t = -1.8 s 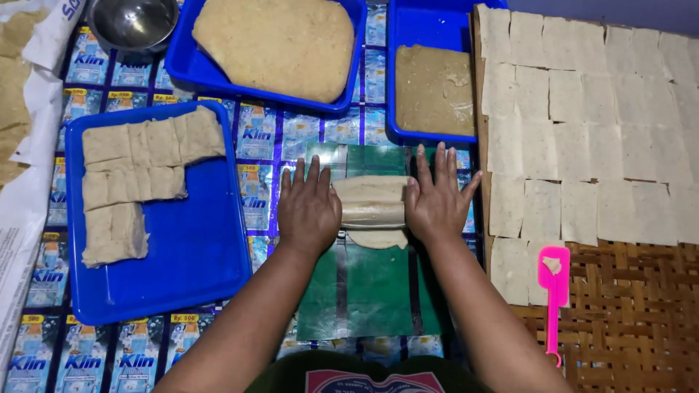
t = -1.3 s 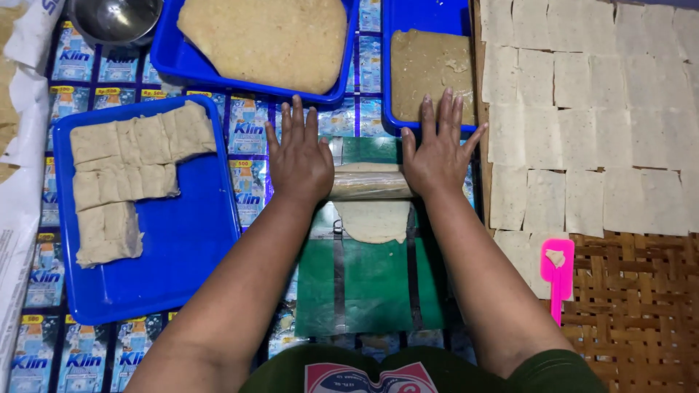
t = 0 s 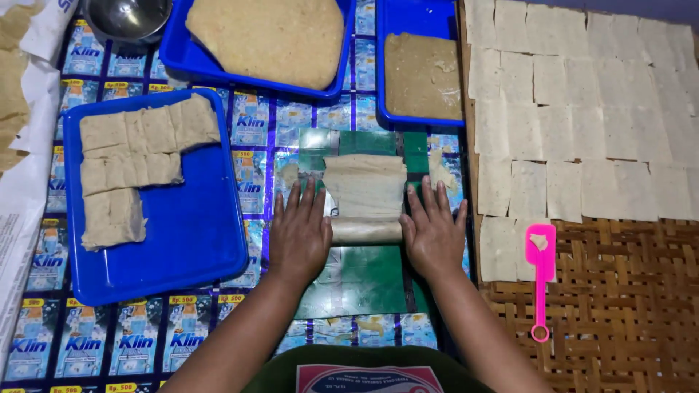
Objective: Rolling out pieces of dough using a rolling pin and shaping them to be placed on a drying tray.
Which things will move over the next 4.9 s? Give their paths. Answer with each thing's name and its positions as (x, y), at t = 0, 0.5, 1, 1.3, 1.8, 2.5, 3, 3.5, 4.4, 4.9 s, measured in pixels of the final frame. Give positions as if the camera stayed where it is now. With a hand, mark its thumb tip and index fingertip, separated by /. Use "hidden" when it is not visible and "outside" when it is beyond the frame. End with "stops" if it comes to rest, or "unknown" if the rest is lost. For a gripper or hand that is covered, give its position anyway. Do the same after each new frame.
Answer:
plastic-wrapped rolling pin: (366, 230) (368, 227) (369, 176) (369, 163) (372, 209) (285, 200) (278, 197) (281, 190) stops
pink plastic spatula: (541, 272) (541, 272) (541, 272) (541, 272) (541, 272) (550, 256) (413, 253) (414, 218) (399, 270) (360, 240)
left hand: (327, 217)/(324, 189) (329, 239)/(329, 210) (341, 135)/(327, 111) (341, 110)/(326, 87) (337, 226)/(330, 199) (318, 266)/(304, 227) (317, 263)/(305, 226) (319, 259)/(308, 222) stops
right hand: (402, 216)/(409, 188) (405, 243)/(407, 207) (396, 143)/(405, 114) (393, 115)/(407, 85) (492, 244)/(503, 230) (532, 269)/(535, 265) (409, 267)/(416, 273) (409, 225)/(414, 233) (397, 275)/(402, 271) (352, 249)/(364, 242)

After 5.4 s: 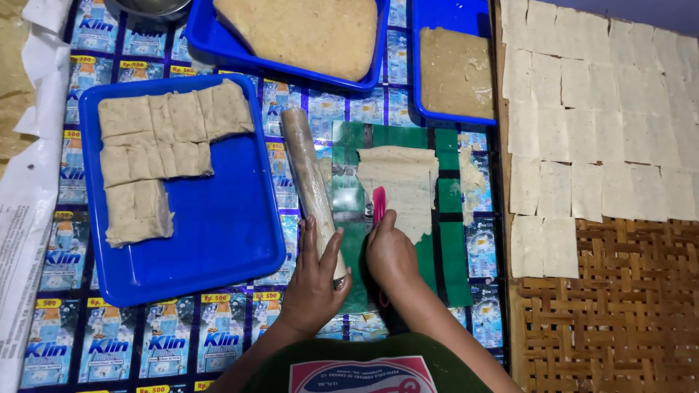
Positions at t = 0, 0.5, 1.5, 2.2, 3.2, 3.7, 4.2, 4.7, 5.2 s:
pink plastic spatula: (379, 218) (423, 192) (459, 216) (485, 192) (463, 180) (417, 173) (473, 231) (470, 193) (420, 168)
right hand: (377, 228)/(384, 225) (425, 196)/(428, 195) (451, 219)/(455, 222) (472, 200)/(473, 196) (454, 183)/(458, 185) (409, 181)/(411, 179) (466, 235)/(458, 220) (461, 193)/(453, 189) (421, 161)/(427, 169)

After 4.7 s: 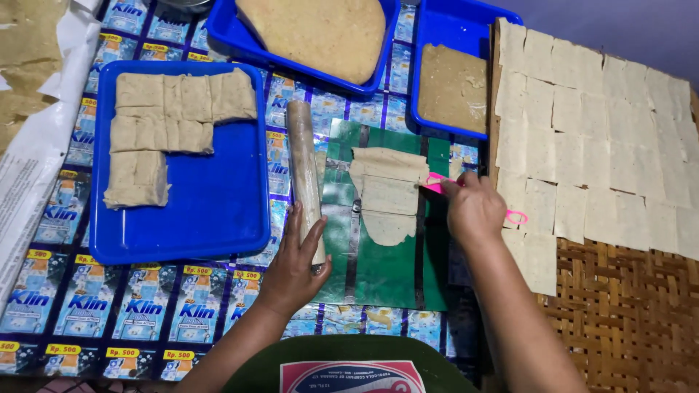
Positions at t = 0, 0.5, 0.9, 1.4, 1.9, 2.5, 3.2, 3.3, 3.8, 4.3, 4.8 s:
pink plastic spatula: (459, 194) (413, 168) (448, 214) (397, 260) (400, 257) (398, 256) (384, 257) (376, 254) (419, 196) (444, 211) (430, 224)
small dough offcut: (388, 228) (388, 228) (388, 228) (388, 228) (380, 231) (378, 232) (369, 232) (361, 230) (406, 168) (411, 159) (411, 159)
left hand: (326, 257)/(327, 218) (326, 254)/(327, 217) (326, 256)/(327, 219) (325, 260)/(326, 222) (324, 261)/(324, 224) (325, 262)/(325, 224) (325, 261)/(325, 222) (324, 261)/(325, 222) (326, 260)/(326, 222) (330, 263)/(319, 223) (338, 231)/(324, 228)
right hand: (450, 194)/(443, 190) (415, 160)/(421, 170) (441, 218)/(445, 225) (398, 270)/(404, 270) (396, 270)/(403, 270) (390, 265)/(392, 268) (379, 258)/(379, 266) (374, 258)/(373, 265) (416, 201)/(417, 200) (444, 213)/(446, 221) (423, 223)/(422, 229)

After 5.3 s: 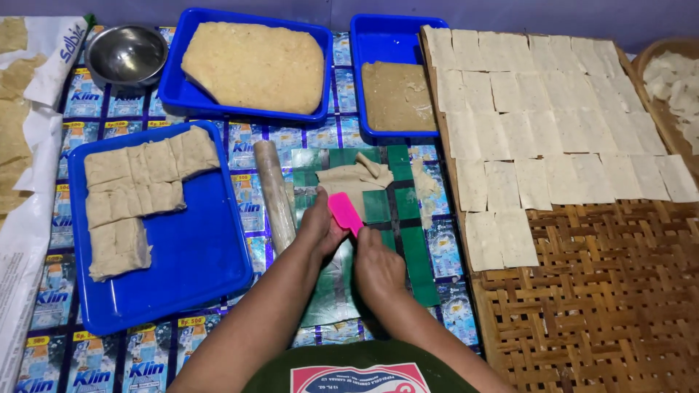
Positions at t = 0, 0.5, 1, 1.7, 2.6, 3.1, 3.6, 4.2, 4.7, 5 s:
pink plastic spatula: (354, 224) (387, 230) (388, 238) (388, 238) (388, 238) (388, 238) (387, 240) (400, 237) (383, 193) (371, 180)
rectangular dough piece: (347, 206) (339, 207) (359, 229) (487, 260) (553, 232) (549, 236) (541, 239) stops
left hand: (321, 190)/(348, 196) (292, 184)/(332, 196) (319, 182)/(357, 211) (421, 235)/(432, 252) (351, 325)/(352, 301) (347, 321)/(347, 298) (351, 312)/(349, 292) (346, 314)/(343, 290) (324, 274)/(328, 255) (291, 279)/(290, 257)
right hand: (361, 253)/(364, 238) (389, 254)/(398, 243) (405, 222)/(370, 226) (505, 255)/(506, 246) (573, 251)/(580, 246) (580, 266)/(574, 258) (392, 274)/(395, 251) (414, 255)/(413, 256) (386, 219)/(390, 188) (379, 218)/(377, 182)

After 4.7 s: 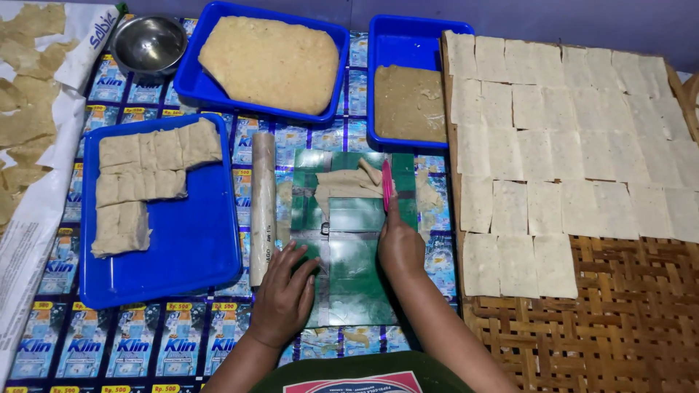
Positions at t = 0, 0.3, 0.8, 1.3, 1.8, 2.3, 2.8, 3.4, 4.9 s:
plastic-wrapped rolling pin: (262, 210) (272, 209) (276, 207) (278, 206) (277, 207) (278, 207) (276, 207) (277, 209) (295, 188)
pink plastic spatula: (388, 199) (378, 184) (349, 197) (334, 186) (347, 240) (359, 198) (407, 222) (348, 189) (480, 271)
left hand: (310, 279)/(316, 260) (278, 279)/(279, 258) (284, 284)/(279, 261) (282, 284)/(279, 261) (280, 285)/(279, 264) (280, 286)/(279, 264) (279, 287)/(279, 265) (280, 288)/(279, 267) (283, 228)/(271, 191)
right hand: (388, 226)/(394, 194) (383, 224)/(383, 187) (351, 222)/(355, 194) (337, 219)/(339, 185) (369, 269)/(344, 240) (361, 217)/(359, 199) (408, 239)/(406, 232) (359, 228)/(359, 193) (479, 282)/(486, 261)

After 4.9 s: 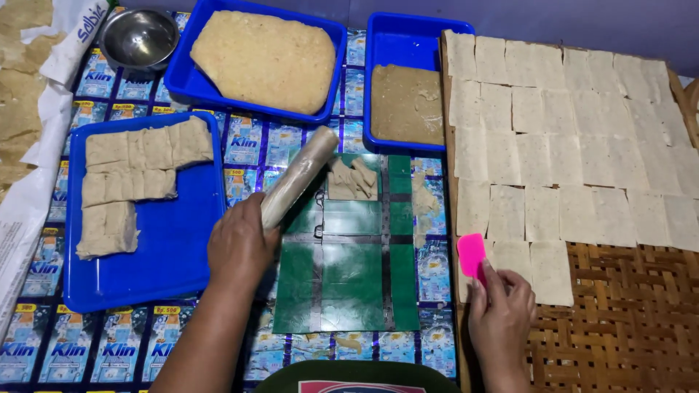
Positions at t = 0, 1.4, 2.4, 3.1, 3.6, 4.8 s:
plastic-wrapped rolling pin: (288, 191) (350, 177) (347, 196) (343, 216) (340, 227) (360, 238)
rolled dough sheet: (353, 180) (349, 174) (347, 183) (343, 197) (341, 197) (358, 205)
left hand: (276, 233)/(263, 196) (314, 145)/(306, 160) (313, 173)/(310, 147) (310, 194)/(302, 167) (305, 206)/(300, 178) (340, 234)/(326, 205)
right hand: (475, 288)/(483, 267) (392, 152)/(399, 165) (375, 165)/(377, 132) (369, 183)/(377, 150) (366, 201)/(372, 172) (385, 228)/(411, 204)

